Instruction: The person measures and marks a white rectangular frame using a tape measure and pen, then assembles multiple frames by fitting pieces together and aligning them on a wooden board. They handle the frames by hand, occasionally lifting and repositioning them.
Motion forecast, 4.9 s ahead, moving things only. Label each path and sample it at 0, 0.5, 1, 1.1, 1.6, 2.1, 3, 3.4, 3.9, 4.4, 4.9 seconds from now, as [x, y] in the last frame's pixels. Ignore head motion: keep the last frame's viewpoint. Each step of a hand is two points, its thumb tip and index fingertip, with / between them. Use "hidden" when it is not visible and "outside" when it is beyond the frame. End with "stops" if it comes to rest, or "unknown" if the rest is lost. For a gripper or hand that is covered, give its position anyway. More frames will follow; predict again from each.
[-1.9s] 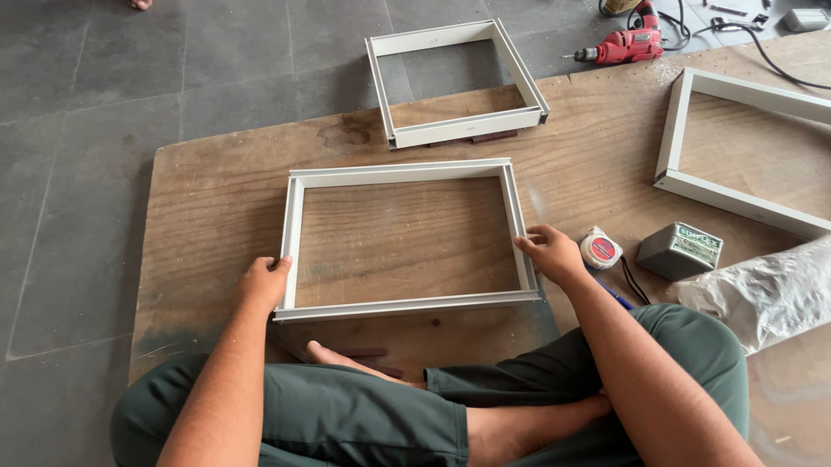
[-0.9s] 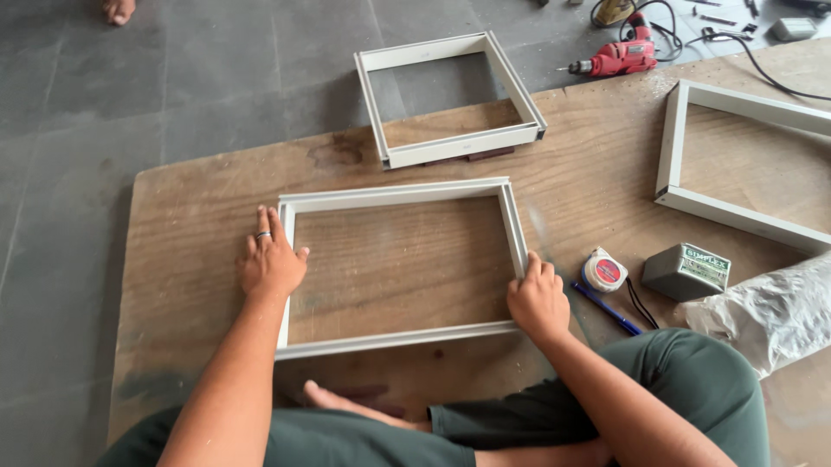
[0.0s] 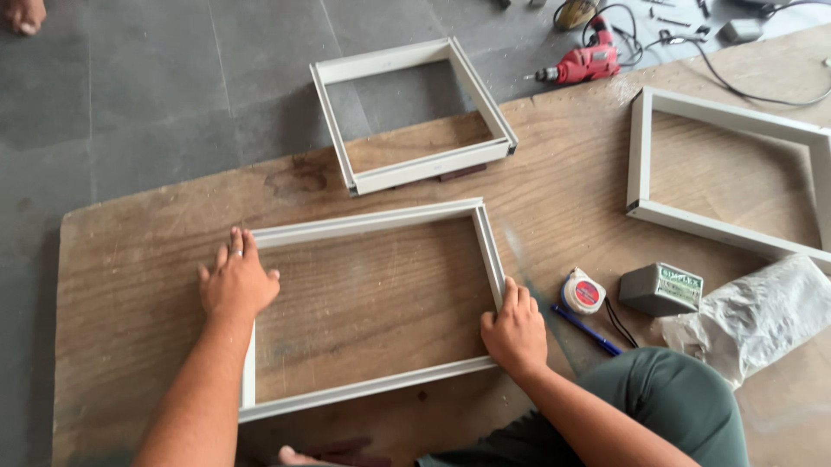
long white rectangular frame: [373, 306] [373, 307] [374, 306] [373, 307] [365, 338] [300, 344] [301, 329] [307, 316] [342, 270] [360, 252] [356, 242]
left hand: [274, 274]/[244, 229] [266, 273]/[242, 230] [257, 278]/[242, 227] [253, 280]/[242, 230] [221, 270]/[222, 239] [405, 300]/[414, 221] [416, 277]/[394, 192] [434, 268]/[422, 189] [484, 227]/[485, 164] [487, 238]/[488, 203] [482, 209]/[481, 193]
right hand: [493, 312]/[511, 277] [493, 307]/[510, 279] [508, 298]/[509, 286] [506, 313]/[512, 293] [579, 228]/[521, 219] [519, 185]/[472, 190] [381, 263]/[398, 217] [403, 247]/[429, 217] [465, 224]/[472, 185] [484, 231]/[489, 213] [486, 220]/[491, 206]

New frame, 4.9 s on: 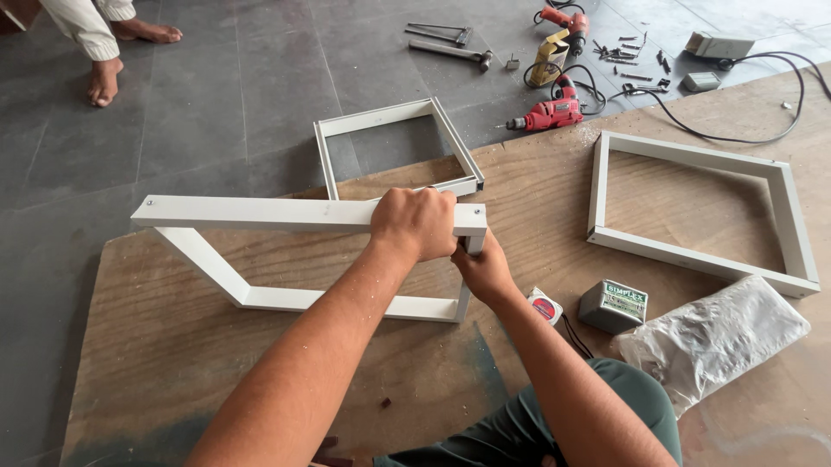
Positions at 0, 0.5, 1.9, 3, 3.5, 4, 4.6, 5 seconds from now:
long white rectangular frame: [325, 257] [331, 254] [276, 278] [175, 167] [188, 156] stops
left hand: [435, 232]/[435, 219] [441, 219]/[439, 209] [266, 345]/[243, 338] [224, 197]/[185, 195] [267, 210]/[261, 184] [288, 212]/[278, 190] [291, 346]/[279, 319] [277, 363]/[262, 335]
right hand: [451, 247]/[455, 235] [454, 242]/[459, 232] [320, 356]/[312, 338] [399, 316]/[414, 292] unknown

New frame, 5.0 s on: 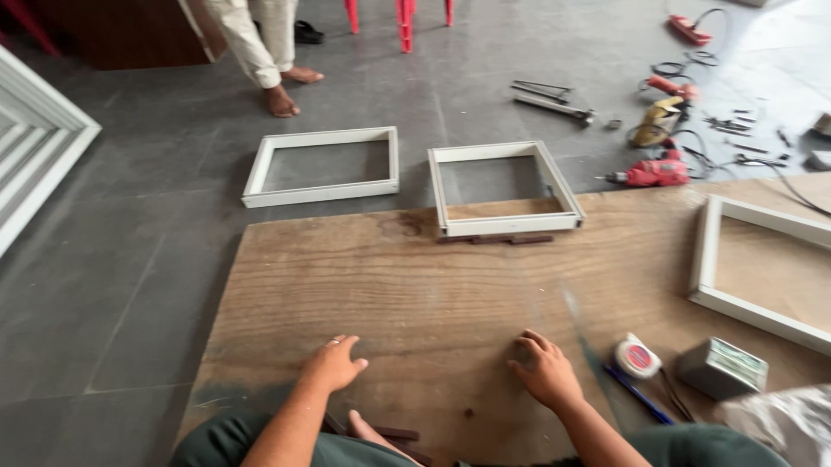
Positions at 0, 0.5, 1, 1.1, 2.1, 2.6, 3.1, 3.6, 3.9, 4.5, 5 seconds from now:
squarish white frame: [500, 188] [500, 188] [500, 188] [500, 188] [502, 190] [507, 180] [472, 227] [462, 260] [466, 262] [456, 294] [451, 288]
left hand: [365, 362]/[354, 334] [360, 364]/[351, 335] [363, 361]/[353, 331] [369, 358]/[358, 328] [440, 227]/[425, 235] [442, 221]/[443, 226] [390, 291]/[390, 299] [374, 325]/[372, 334] [394, 341]/[378, 325] [389, 362]/[382, 335] [383, 401]/[366, 367]
right hand: [513, 365]/[520, 340] [517, 359]/[525, 341] [521, 354]/[526, 342] [522, 352]/[526, 341] [528, 314]/[534, 328] [529, 311]/[532, 326] [595, 280]/[561, 278] [557, 318]/[541, 313] [542, 333]/[545, 308] [542, 346]/[546, 320] [599, 342]/[592, 310]

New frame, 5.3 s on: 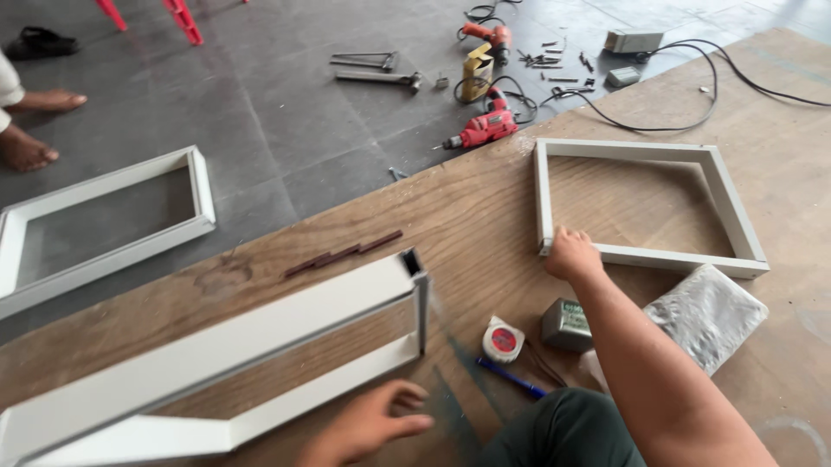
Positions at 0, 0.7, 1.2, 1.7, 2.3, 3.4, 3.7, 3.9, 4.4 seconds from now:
medium white rectangular frame: [643, 206] [681, 161] [608, 171] [566, 228] [554, 229] stops
left hand: [424, 424]/[420, 400] [526, 277]/[498, 243] [511, 276]/[472, 244] [498, 293]/[477, 266] [520, 290]/[479, 257] [506, 275]/[463, 262] [518, 295]/[466, 256] [518, 302]/[468, 254] [518, 295]/[459, 256]
right hand: [552, 257]/[555, 231] [647, 105]/[625, 90] [556, 109]/[547, 85] [496, 168]/[479, 166] [616, 246]/[642, 226] [656, 271]/[687, 257] [630, 255]/[664, 237] stops

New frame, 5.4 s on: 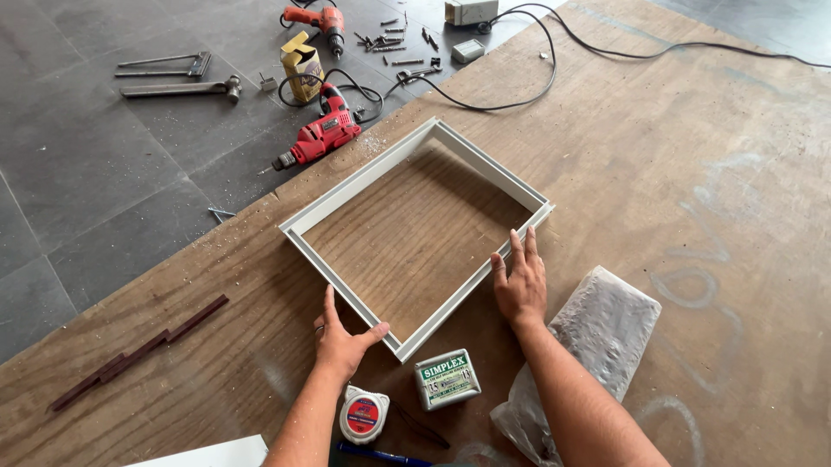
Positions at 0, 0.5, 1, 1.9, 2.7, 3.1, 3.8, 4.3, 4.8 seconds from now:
medium white rectangular frame: [417, 233] [418, 234] [419, 233] [419, 230] [411, 207] [523, 249] outside outside outside
left hand: [386, 328]/[323, 286] [386, 328]/[323, 285] [385, 324]/[322, 286] [383, 311]/[332, 290] [347, 254]/[321, 265] [333, 349]/[285, 290] outside outside unknown
right hand: [494, 255]/[515, 230] [493, 254]/[514, 231] [493, 254]/[515, 229] [494, 256]/[507, 231] [528, 219]/[543, 188] [668, 134]/[712, 111] [252, 248]/[264, 288] [241, 309]/[247, 347] [251, 325]/[256, 369]

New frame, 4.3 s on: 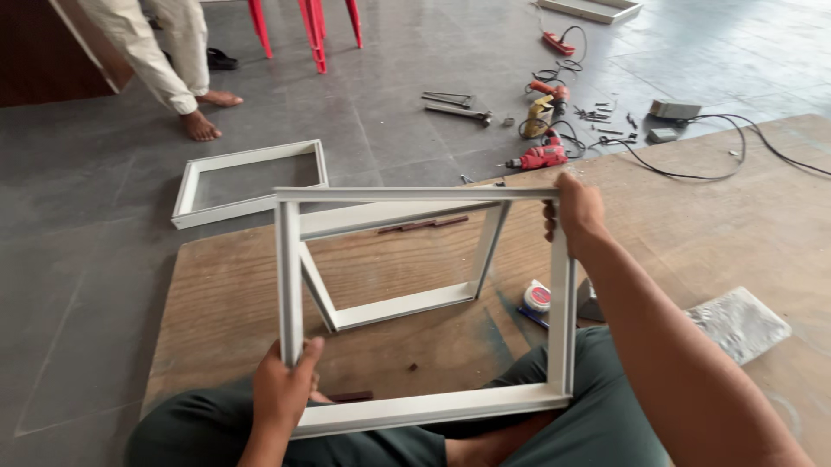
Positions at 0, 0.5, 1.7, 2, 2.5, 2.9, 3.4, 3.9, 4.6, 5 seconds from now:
medium white rectangular frame: [426, 307] [432, 307] [400, 271] [400, 254] [395, 267] [393, 265] [389, 264] [391, 259] stops
left hand: [318, 338]/[311, 348] [288, 176]/[301, 200] [256, 202]/[273, 215] [265, 190]/[282, 195] [262, 220]/[279, 225] [265, 214]/[283, 219] stops
right hand: [557, 180]/[549, 199] [567, 182]/[557, 203] [540, 187]/[528, 197] [532, 186]/[520, 192] [508, 185]/[497, 191] [506, 180]/[495, 189] [508, 175]/[498, 189] [501, 166]/[490, 183] [490, 161]/[479, 177] [490, 161]/[479, 177]

